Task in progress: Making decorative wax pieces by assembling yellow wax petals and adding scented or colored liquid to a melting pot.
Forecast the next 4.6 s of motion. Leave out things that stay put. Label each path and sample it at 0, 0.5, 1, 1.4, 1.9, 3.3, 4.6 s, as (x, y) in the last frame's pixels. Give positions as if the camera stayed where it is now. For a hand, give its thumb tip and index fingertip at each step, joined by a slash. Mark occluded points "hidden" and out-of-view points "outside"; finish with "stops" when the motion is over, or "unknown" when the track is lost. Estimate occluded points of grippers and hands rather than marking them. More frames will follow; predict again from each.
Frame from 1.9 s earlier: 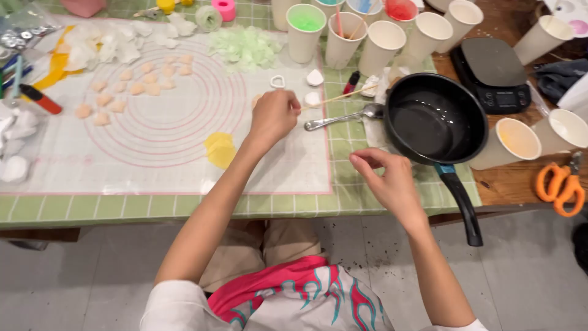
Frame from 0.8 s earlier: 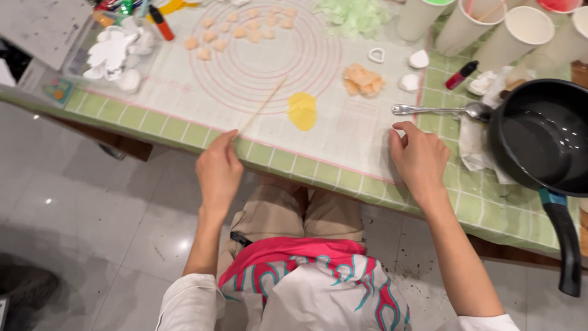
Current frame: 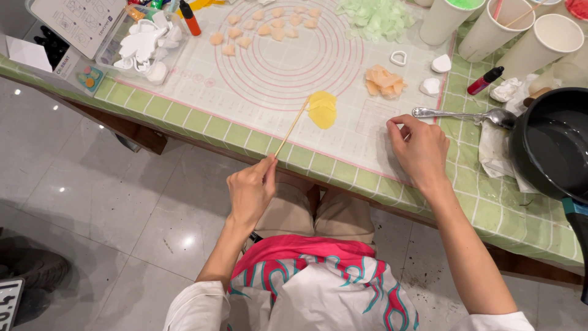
wooden skewer: (291, 129) (276, 125) (297, 127) (292, 131) (285, 126) (282, 120) (274, 122)
left hand: (273, 162)/(273, 156) (245, 132)/(245, 129) (269, 133)/(269, 127) (266, 137)/(261, 136) (256, 134)/(255, 135) (253, 128)/(253, 125) (238, 130)/(238, 129)
right hand: (390, 126)/(393, 123) (393, 125)/(395, 122) (373, 122)/(374, 117) (351, 128)/(347, 121) (354, 126)/(351, 117) (355, 127)/(352, 121) (339, 121)/(340, 103)

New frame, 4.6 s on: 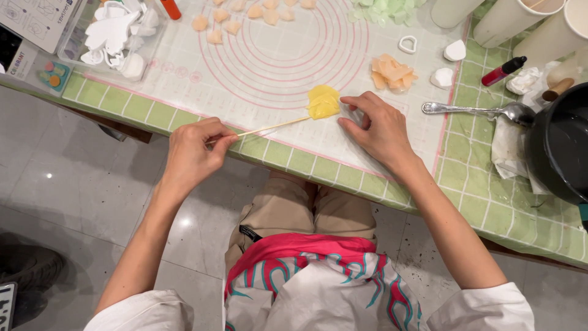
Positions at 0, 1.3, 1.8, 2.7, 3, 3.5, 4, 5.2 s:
wooden skewer: (271, 127) (271, 125) (277, 126) (279, 121) (272, 119) (280, 130) (274, 127) (285, 125)
left hand: (231, 137)/(231, 136) (238, 128)/(239, 125) (243, 131)/(243, 128) (245, 125)/(247, 122) (237, 124)/(239, 121) (249, 136)/(247, 137) (241, 132)/(240, 129) (255, 132)/(252, 133)
right hand: (343, 124)/(344, 103) (335, 112)/(339, 107) (335, 107)/(339, 102) (335, 106)/(338, 100) stops

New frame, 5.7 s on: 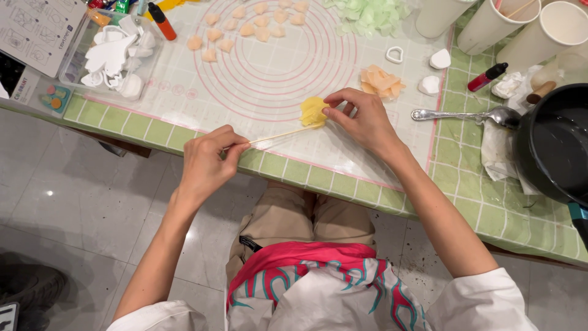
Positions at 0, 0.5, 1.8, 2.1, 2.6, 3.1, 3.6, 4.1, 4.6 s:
wooden skewer: (276, 136) (272, 128) (274, 128) (272, 128) (260, 124) (265, 117) (270, 123) (266, 115) (263, 116)
yellow wax petal cluster: (313, 112) (314, 110) (310, 113) (310, 114) (311, 116) (313, 115) (319, 120) (318, 123) (314, 123)
left hand: (245, 143)/(244, 142) (244, 138)/(245, 135) (250, 134)/(248, 135) (243, 133)/(243, 135) (219, 134)/(220, 135) (238, 131)/(236, 130) (244, 137)/(242, 137) (244, 134)/(242, 134) (240, 135)/(237, 135)
right hand: (324, 112)/(327, 103) (331, 114)/(336, 106) (312, 124)/(309, 119) (311, 126)/(308, 121) (315, 129)/(311, 120) (318, 120)/(320, 115) (325, 114)/(340, 111) (326, 123)/(340, 121) (325, 113)/(323, 108)

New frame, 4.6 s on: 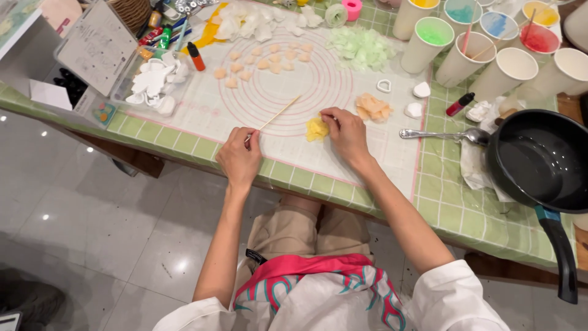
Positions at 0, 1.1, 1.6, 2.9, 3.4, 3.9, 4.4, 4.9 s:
wooden skewer: (276, 117) (278, 107) (276, 106) (427, 113) (434, 115) (437, 114) (427, 132) (427, 132)
metal spoon: (445, 135) (445, 135) (445, 135) (443, 130) (443, 138) (458, 136) (447, 110) (444, 113)
left hand: (255, 132)/(253, 132) (254, 127)/(253, 128) (255, 126)/(253, 128) (403, 136)/(403, 129) (408, 140)/(407, 137) (420, 150)/(425, 136) (416, 118)/(410, 112) (404, 121)/(397, 121)
right hand: (326, 117)/(325, 113) (326, 126)/(329, 122) (328, 121)/(327, 120) (435, 128)/(439, 122) (437, 131)/(443, 127) (441, 133)/(443, 130) (491, 171)/(497, 161) (529, 239)/outside

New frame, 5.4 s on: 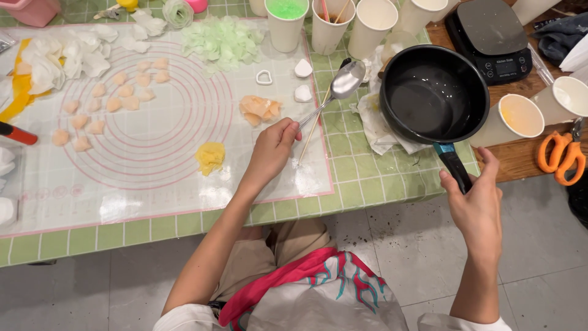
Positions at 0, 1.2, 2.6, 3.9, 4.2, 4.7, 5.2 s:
metal spoon: (323, 103) (329, 133) (182, 129) (341, 154) stops
black melting pot: (435, 96) (435, 83) (380, 40) (315, 49) (289, 52) (279, 59) (282, 67)
left hand: (294, 125)/(295, 140) (313, 153)/(302, 155) (183, 162)/(193, 171) (318, 178)/(317, 161) (95, 167)/(78, 151) (56, 149)/(51, 134) (66, 125)/(62, 114)
right hand: (442, 173)/(481, 149) (459, 149)/(442, 152) (418, 144)/(390, 146) (358, 146)/(335, 152) (336, 144)/(314, 150) (324, 149)/(306, 157) (323, 153)/(306, 160)

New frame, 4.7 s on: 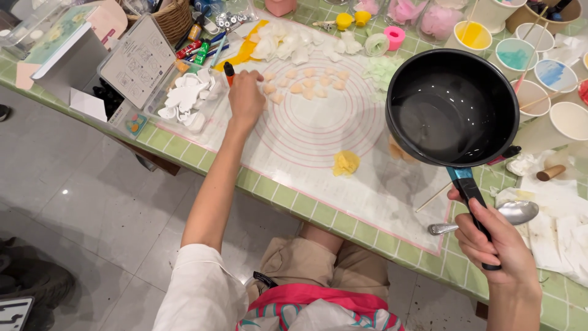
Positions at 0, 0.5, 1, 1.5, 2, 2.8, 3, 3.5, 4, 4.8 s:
metal spoon: (482, 222) (482, 222) (482, 222) (482, 222) (482, 222) (482, 222) (482, 222) (495, 190) (495, 205) (439, 194)
black melting pot: (452, 109) (452, 115) (451, 113) (450, 114) (542, 151) outside outside outside outside (574, 201)
orange dye bottle with black cap: (230, 74) (230, 74) (230, 74) (230, 74) (230, 74) (230, 74) (230, 74) (230, 74) (230, 74) (236, 62)
left hand: (254, 92)/(258, 81) (267, 80)/(269, 72) (271, 95)/(267, 82) (283, 95)/(276, 88) (313, 69)/(317, 60) (405, 81)/(407, 79) (455, 163)/(456, 156) (449, 192)/(455, 193) (459, 202)/(459, 200) (246, 68)/(232, 63)
right hand: (478, 201)/(453, 198) (471, 205)/(448, 201) (471, 206)/(447, 201) (469, 207)/(446, 202) (523, 257)/(500, 245) outside/(575, 292) outside/(578, 291) outside/(575, 292) outside/(569, 290) (446, 192)/(449, 180)

